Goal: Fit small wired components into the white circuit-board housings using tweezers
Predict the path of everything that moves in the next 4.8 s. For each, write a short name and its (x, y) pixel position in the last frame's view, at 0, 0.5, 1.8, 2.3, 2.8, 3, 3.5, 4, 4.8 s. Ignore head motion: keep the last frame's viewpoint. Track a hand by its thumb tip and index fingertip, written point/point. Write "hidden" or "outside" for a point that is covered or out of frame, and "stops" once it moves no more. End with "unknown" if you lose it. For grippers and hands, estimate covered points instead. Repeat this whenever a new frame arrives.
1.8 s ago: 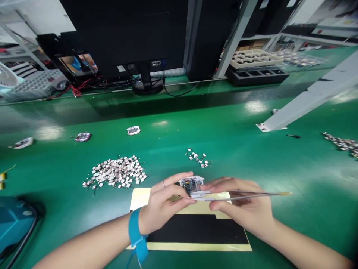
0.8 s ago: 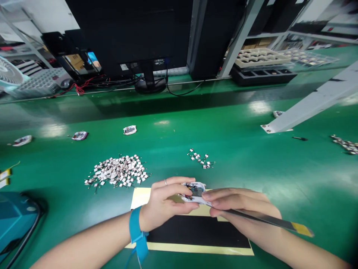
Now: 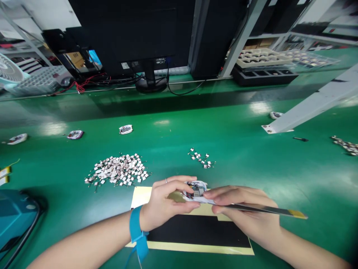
metal tweezers with yellow end: (253, 208) (258, 214) (242, 198) (224, 201) (208, 203) (248, 149) (257, 108) (229, 136) (247, 171)
white circuit-board housing: (195, 191) (196, 191) (196, 187) (161, 139) (153, 121) (156, 123) stops
white circuit-board housing: (276, 115) (276, 115) (276, 115) (276, 115) (276, 115) (276, 115) (252, 128) (226, 141) (203, 191)
left hand: (201, 206)/(194, 194) (200, 207)/(195, 195) (199, 202)/(196, 196) (179, 144)/(172, 144) (158, 127)/(160, 123) (185, 187)/(189, 182) (202, 219)/(210, 213) (199, 196)/(203, 165) (206, 203)/(209, 183)
right hand: (214, 210)/(216, 207) (217, 208)/(214, 211) (210, 203)/(212, 199) unknown

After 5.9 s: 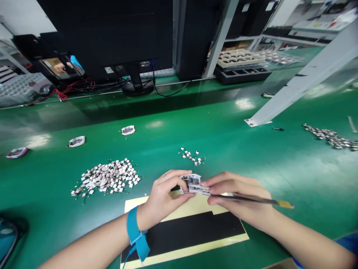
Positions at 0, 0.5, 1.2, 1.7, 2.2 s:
metal tweezers with yellow end: (242, 197) (238, 194) (238, 192) (251, 207) (248, 202)
left hand: (193, 193)/(187, 192) (194, 196)/(184, 194) (194, 200)/(188, 197) (197, 207)/(188, 195) (198, 207)/(190, 192)
right hand: (210, 200)/(209, 196) (206, 196)/(208, 193) (208, 198)/(212, 196) (213, 208)/(214, 209) (211, 207)/(212, 207)

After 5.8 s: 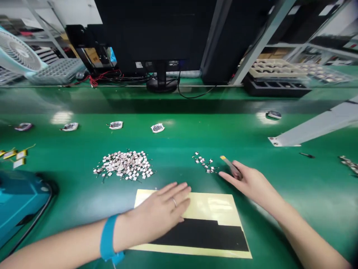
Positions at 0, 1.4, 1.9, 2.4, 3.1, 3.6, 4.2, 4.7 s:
metal tweezers with yellow end: (232, 168) (204, 159) (222, 198) (197, 208) (234, 197) (199, 226) (194, 221) (194, 219)
yellow backing sheet with black adhesive pads: (190, 223) (190, 223) (190, 223) (164, 220) (157, 216) stops
left hand: (183, 218)/(189, 202) (186, 239)/(186, 237) (142, 152)/(150, 145) (142, 151)/(149, 149) (174, 193)/(183, 201) (160, 217)/(171, 211) (130, 207)/(146, 191) (134, 205)/(151, 195)
right hand: (222, 172)/(240, 178) (195, 162)/(206, 168) (215, 208)/(227, 207) (192, 214)/(195, 211) (216, 195)/(220, 211) (193, 213)/(200, 220) (190, 212)/(201, 216) (188, 214)/(201, 215)

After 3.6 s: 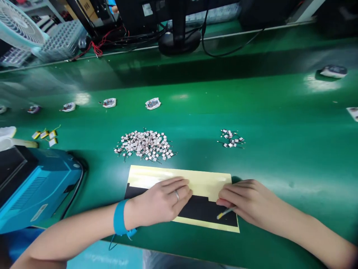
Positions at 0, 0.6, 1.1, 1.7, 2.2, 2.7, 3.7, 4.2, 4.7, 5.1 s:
metal tweezers with yellow end: (227, 211) (222, 206) (222, 205) (220, 205) (225, 200) (208, 208) (214, 196) (233, 182) (229, 181) (235, 175)
yellow backing sheet with black adhesive pads: (180, 197) (180, 197) (180, 197) (180, 197) (176, 190) (179, 189) stops
small white wired component: hidden hidden hidden hidden hidden hidden (205, 177) (208, 187) (209, 190) (210, 193)
left hand: (183, 199)/(194, 194) (152, 188)/(166, 172) (156, 186)/(172, 176) (154, 187)/(171, 175) (185, 178)/(196, 181) (194, 175)/(211, 181) (204, 180)/(208, 179) (205, 190)/(207, 187) (206, 195)/(210, 192) (208, 200)/(208, 191)
right hand: (221, 199)/(226, 205) (217, 198)/(228, 201) (216, 200)/(228, 200) (215, 198)/(229, 202) (214, 196)/(217, 192) (213, 195)/(206, 190) (216, 196)/(214, 197) (210, 189)/(213, 194) (211, 193)/(214, 197) (215, 193)/(231, 196)

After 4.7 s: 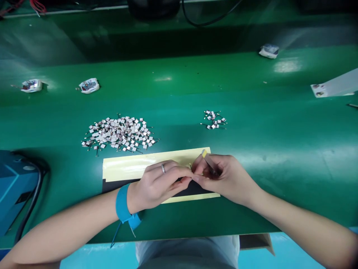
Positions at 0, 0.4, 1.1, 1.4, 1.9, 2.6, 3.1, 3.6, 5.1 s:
metal tweezers with yellow end: (211, 163) (217, 156) (220, 157) (204, 176) (203, 178) (190, 188) (216, 161) (214, 165) (194, 186)
small white wired component: hidden hidden hidden hidden (170, 141) (189, 160) (189, 169) (190, 173) hidden
left hand: (189, 180)/(193, 177) (191, 186)/(191, 176) (151, 130)/(154, 126) (151, 142)/(151, 142) (170, 143)/(169, 146) (187, 165)/(194, 162) (188, 171)/(194, 165) (188, 176)/(194, 170) (161, 145)/(161, 147)
right hand: (194, 177)/(197, 181) (198, 177)/(213, 177) (210, 161)/(217, 164) (200, 178)/(198, 178) (197, 178)/(194, 179) (196, 179)/(193, 180) (195, 172)/(197, 175) (192, 175)/(194, 179) (202, 181)/(190, 175)

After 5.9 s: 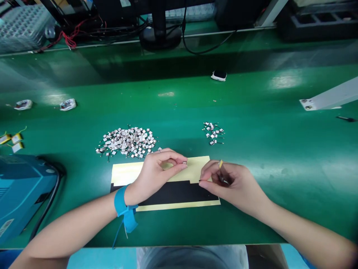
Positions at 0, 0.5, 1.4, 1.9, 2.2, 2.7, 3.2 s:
metal tweezers with yellow end: (223, 172) (218, 167) (216, 161) (217, 170) (217, 168) (204, 168) (206, 165)
small white wired component: (185, 163) (194, 175) (192, 177) (193, 177) (192, 176) stops
left hand: (186, 166)/(187, 163) (190, 177)/(195, 176) (189, 180)/(193, 168) (192, 182)/(194, 170) (188, 180)/(192, 169) (186, 178)/(195, 174) (188, 180)/(192, 174)
right hand: (201, 181)/(206, 185) (197, 178)/(198, 179) (196, 179)/(208, 179) (195, 182)/(196, 180) (193, 178)/(196, 180) stops

